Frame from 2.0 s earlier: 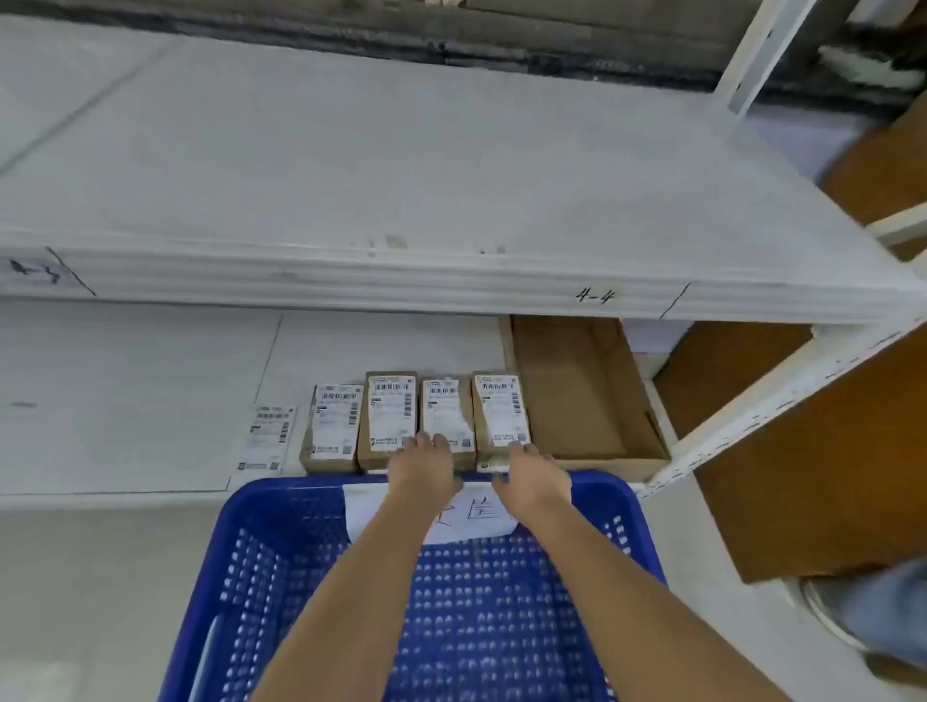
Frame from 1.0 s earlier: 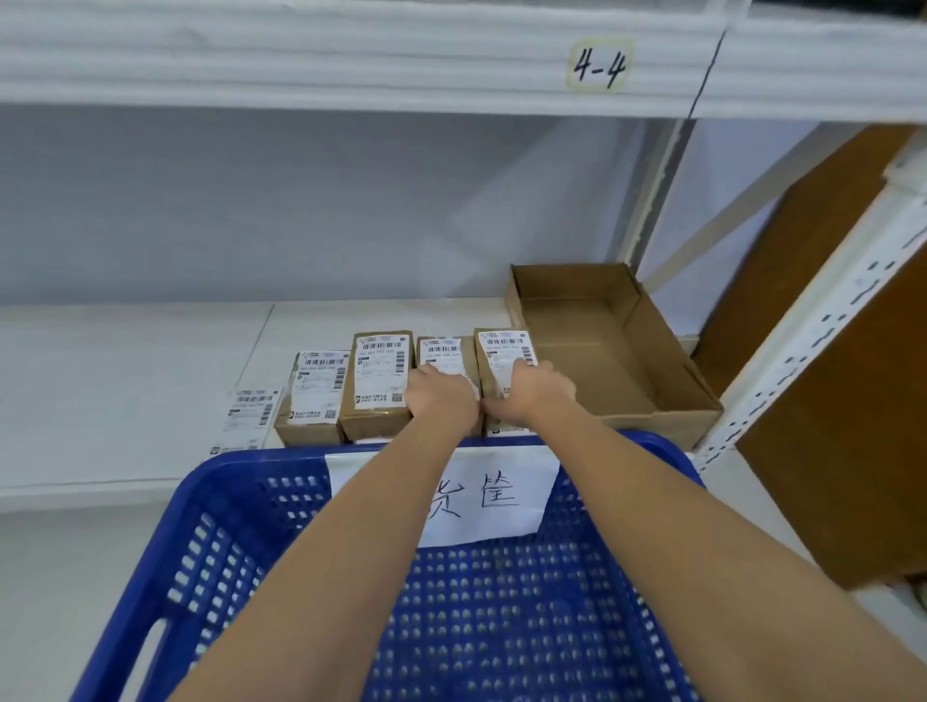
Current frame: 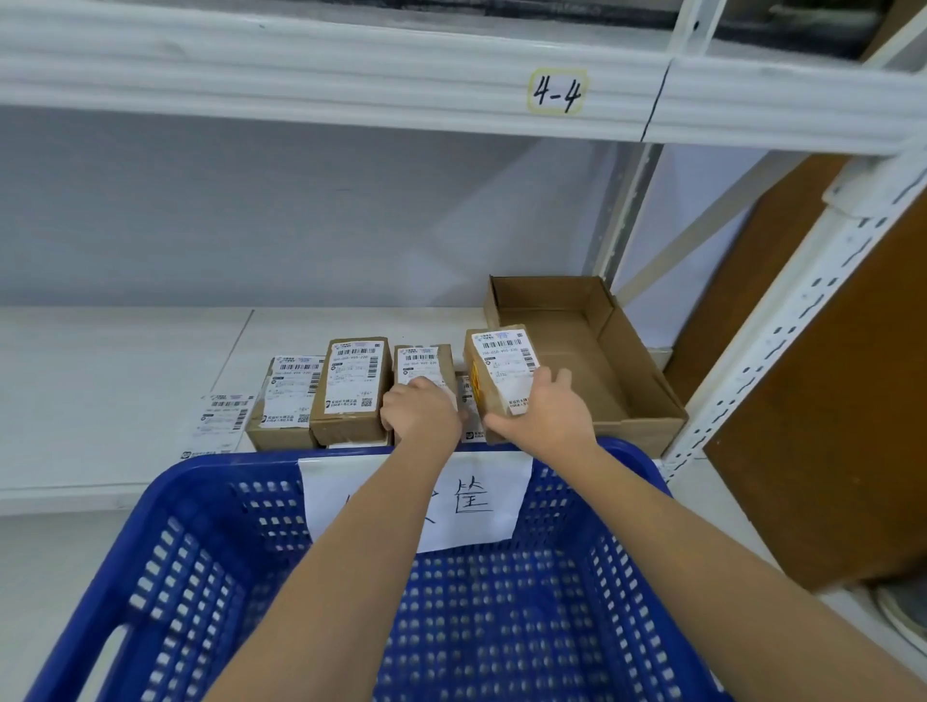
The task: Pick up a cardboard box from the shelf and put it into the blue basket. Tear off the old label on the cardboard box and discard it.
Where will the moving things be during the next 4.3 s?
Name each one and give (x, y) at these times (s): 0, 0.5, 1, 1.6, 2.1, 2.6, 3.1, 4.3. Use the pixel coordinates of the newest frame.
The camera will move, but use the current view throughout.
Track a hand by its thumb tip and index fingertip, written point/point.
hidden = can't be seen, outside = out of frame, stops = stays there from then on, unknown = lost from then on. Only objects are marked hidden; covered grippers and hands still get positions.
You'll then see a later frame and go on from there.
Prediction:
small taped cardboard box: (503, 372) (499, 365) (438, 374) (442, 380) (449, 396) (458, 471) (424, 560) (409, 612)
small taped cardboard box: (424, 378) (420, 328) (347, 344) (361, 347) stops
white shipping label: (508, 366) (503, 357) (441, 364) (445, 370) (457, 387) (457, 459) (427, 542) (405, 602)
left hand: (460, 413)/(403, 385) (454, 365)/(393, 340) (372, 380)/(313, 364) (391, 380)/(327, 358) (392, 414)/(351, 338) (409, 484)/(379, 361) (367, 582)/(354, 416) (384, 658)/(371, 527)
right hand: (483, 411)/(532, 379) (473, 403)/(527, 372) (412, 416)/(470, 375) (416, 422)/(472, 380) (448, 458)/(488, 393) (492, 556)/(488, 440) (493, 647)/(462, 495) (372, 646)/(395, 607)

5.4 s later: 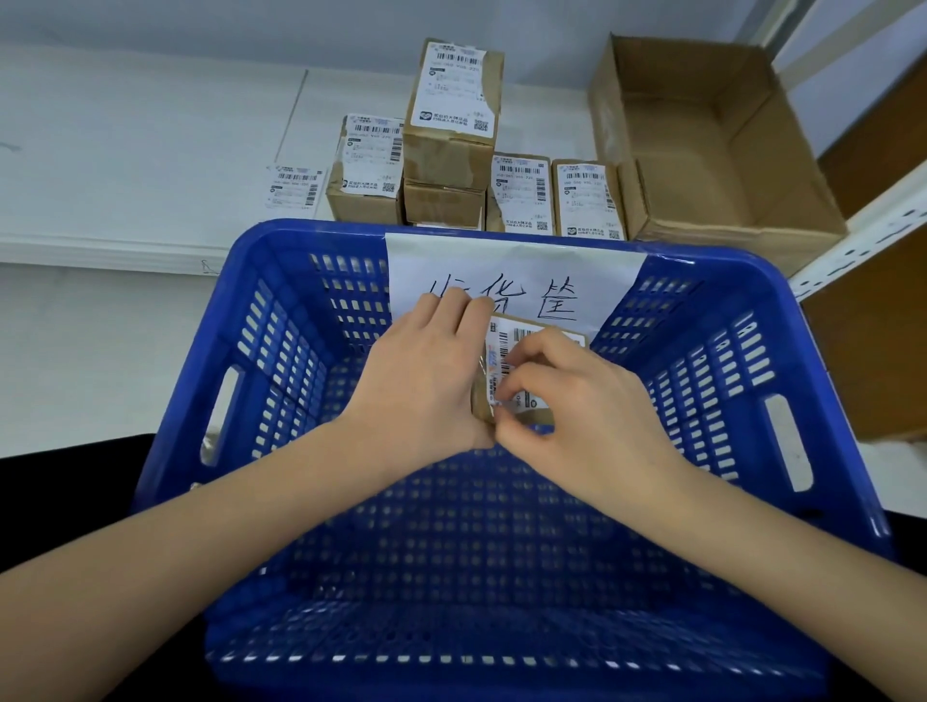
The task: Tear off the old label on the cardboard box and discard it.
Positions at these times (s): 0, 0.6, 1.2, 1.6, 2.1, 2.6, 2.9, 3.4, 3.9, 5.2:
small taped cardboard box: (527, 375) (537, 374) (568, 378) (572, 393) (573, 411) (565, 414) (563, 422) (572, 422) (560, 426) (572, 441)
white shipping label: (524, 360) (545, 359) (586, 359) (585, 373) (591, 389) (581, 394) (578, 399) (593, 400) (566, 415) (590, 428)
left hand: (495, 434)/(476, 330) (484, 437)/(488, 326) (514, 443)/(531, 321) (518, 459)/(525, 342) (527, 464)/(539, 347) (512, 471)/(536, 350) (512, 461)/(538, 361) (532, 462)/(547, 345) (503, 467)/(540, 363) (500, 528)/(499, 399)
right hand: (497, 407)/(502, 403) (500, 403)/(519, 422) (556, 406)/(588, 423) (528, 421)/(573, 438) (539, 423)/(564, 447) (542, 412)/(567, 456) (528, 429)/(554, 456) (560, 423)/(587, 456) (532, 416)/(577, 441) (523, 428)/(553, 467)

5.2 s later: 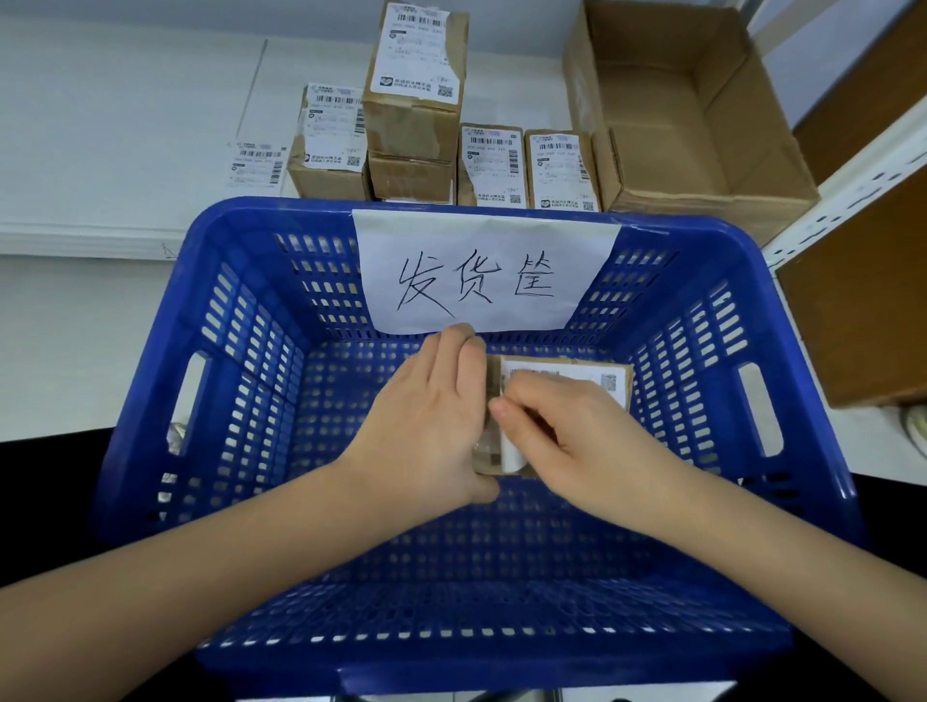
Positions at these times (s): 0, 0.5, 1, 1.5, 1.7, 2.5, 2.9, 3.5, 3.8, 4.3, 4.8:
small taped cardboard box: (545, 414) (553, 407) (540, 390) (530, 390) (532, 398) (520, 386) (517, 398) (517, 404) (523, 430) (525, 399) (526, 406)
white shipping label: (558, 398) (567, 388) (539, 380) (532, 382) (538, 394) (523, 386) (523, 403) (521, 412) (534, 438) (533, 402) (537, 410)
left hand: (474, 504)/(470, 375) (513, 465)/(481, 362) (499, 459)/(475, 341) (484, 452)/(456, 347) (480, 468)/(463, 352) (464, 459)/(449, 338) (463, 465)/(456, 342) (447, 481)/(451, 355) (450, 504)/(462, 382) (483, 463)/(468, 349) (455, 478)/(457, 358)
right hand: (490, 401)/(520, 439) (518, 390)/(547, 431) (536, 354)/(549, 404) (530, 366)/(516, 340) (540, 373)/(521, 349) (523, 377)/(526, 351) (521, 366)/(497, 359) (507, 393)/(520, 381) (509, 414)/(527, 425) (526, 374)/(510, 402) (524, 381)/(514, 378)

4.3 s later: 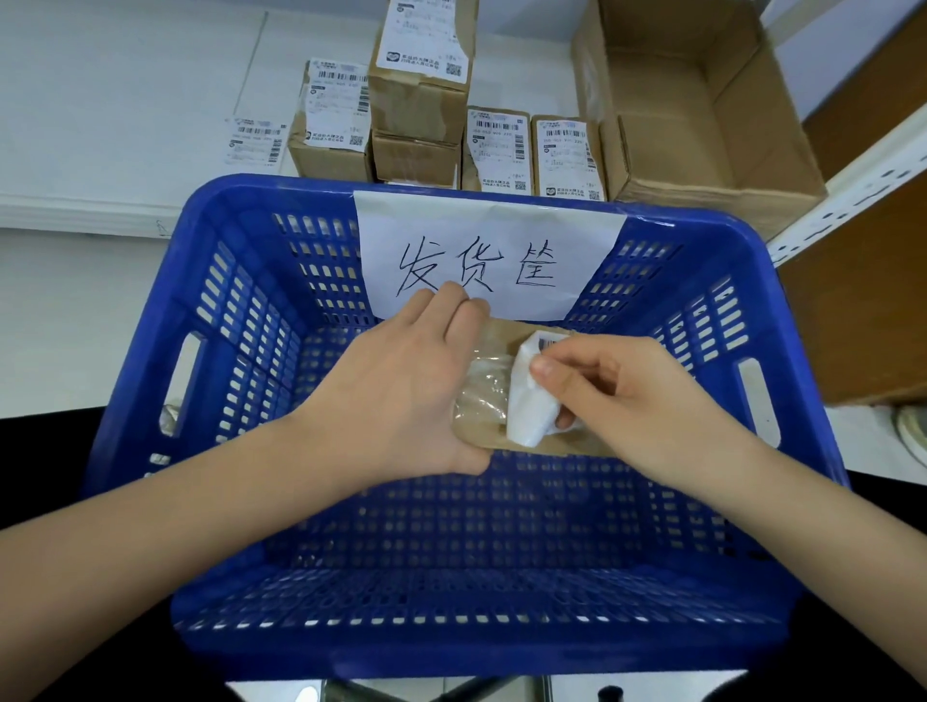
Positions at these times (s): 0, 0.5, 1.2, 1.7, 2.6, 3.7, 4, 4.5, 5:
white shipping label: (537, 391) (542, 399) (534, 381) (535, 393) (537, 394) (525, 387) (534, 385) (537, 362) (547, 367)
left hand: (484, 451)/(471, 336) (455, 466)/(460, 345) (456, 459)/(450, 342) (469, 462)/(463, 350) (458, 464)/(463, 339) (452, 469)/(448, 353) (444, 447)/(447, 349) (449, 449)/(437, 337) (467, 444)/(452, 334)
right hand: (531, 362)/(514, 390) (530, 369)/(519, 366) (500, 431)/(518, 410) (501, 401)/(542, 421) (516, 384)/(574, 386) (492, 389)/(497, 401) (485, 394)/(506, 414) (494, 366)/(517, 400) (517, 365)/(541, 404)

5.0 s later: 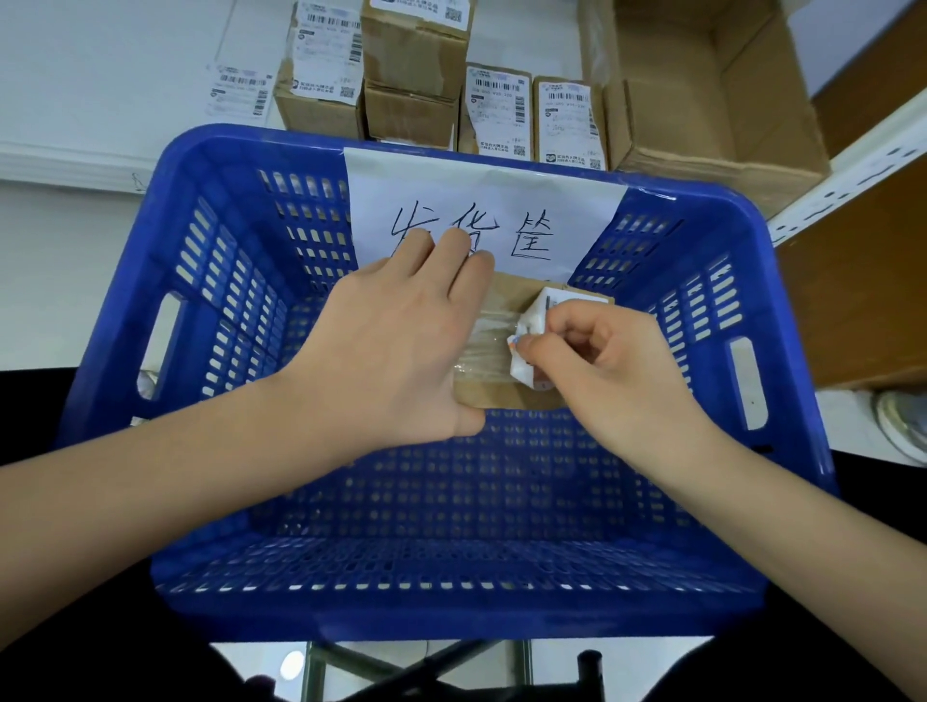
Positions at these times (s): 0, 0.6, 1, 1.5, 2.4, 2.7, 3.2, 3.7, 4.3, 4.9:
small taped cardboard box: (521, 343) (522, 339) (522, 345) (519, 345) (505, 349) (512, 349) (512, 352) (507, 338) (507, 325) (498, 336)
white shipping label: (543, 333) (552, 337) (567, 340) (565, 341) (543, 341) (547, 344) (549, 348) (545, 330) (551, 316) (544, 327)
left hand: (457, 412)/(445, 298) (472, 398)/(459, 283) (471, 412)/(457, 276) (465, 401)/(447, 279) (459, 409)/(428, 292) (441, 416)/(429, 296) (440, 425)/(433, 299) (466, 395)/(426, 286) (465, 388)/(423, 278) (466, 396)/(415, 286)
right hand: (512, 331)/(535, 371) (527, 343)/(541, 371) (551, 346)/(563, 368) (560, 357)/(575, 370) (562, 322)/(521, 345) (523, 324)/(525, 357) (539, 362)/(540, 350) (554, 337)/(542, 326) (549, 337)/(548, 329) (543, 348)/(534, 331)

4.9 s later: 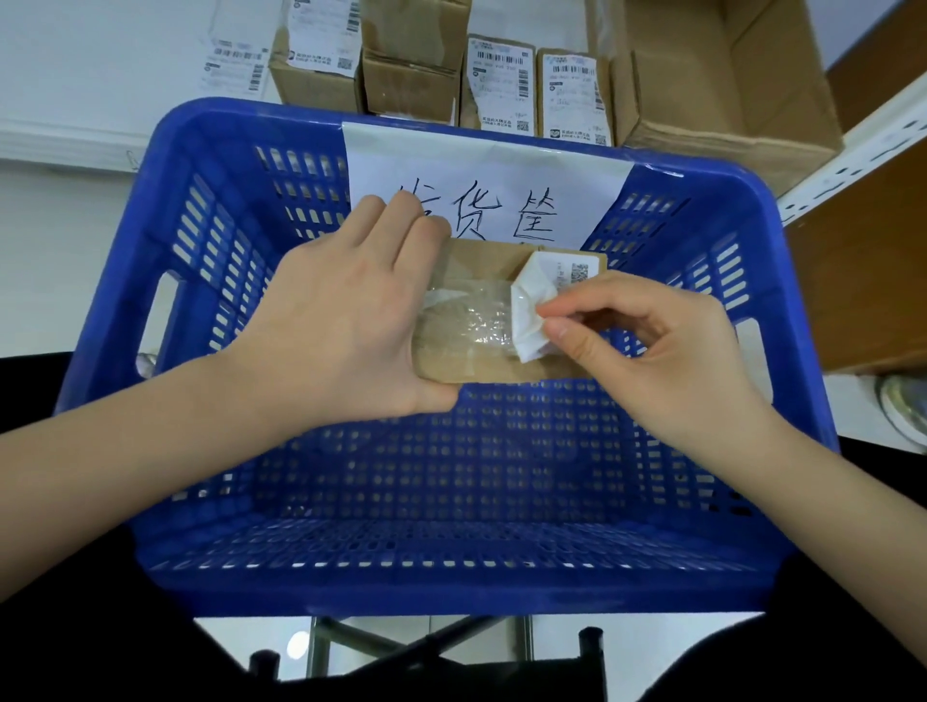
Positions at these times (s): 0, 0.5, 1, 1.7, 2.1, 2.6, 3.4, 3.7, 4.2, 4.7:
small taped cardboard box: (500, 311) (508, 334) (498, 343) (497, 320) (502, 326) (499, 339) (495, 346) (493, 358) (489, 362) (490, 353)
white shipping label: (546, 301) (545, 322) (533, 339) (534, 309) (537, 317) (529, 325) (522, 337) (526, 355) (513, 361) (511, 345)
left hand: (467, 372)/(414, 262) (456, 387)/(432, 275) (429, 403)/(423, 281) (428, 391)/(411, 271) (422, 398)/(413, 273) (432, 412)/(416, 306) (432, 411)/(423, 300) (429, 433)/(417, 317) (412, 438)/(399, 317) (453, 420)/(426, 295)
right hand: (545, 323)/(537, 305) (541, 335)/(557, 307) (527, 348)/(546, 336) (540, 315)/(516, 339) (538, 327)/(529, 349) (535, 344)/(565, 365) (496, 331)/(509, 362) (499, 340)/(525, 364) (489, 356)/(505, 365) (481, 347)/(506, 357)

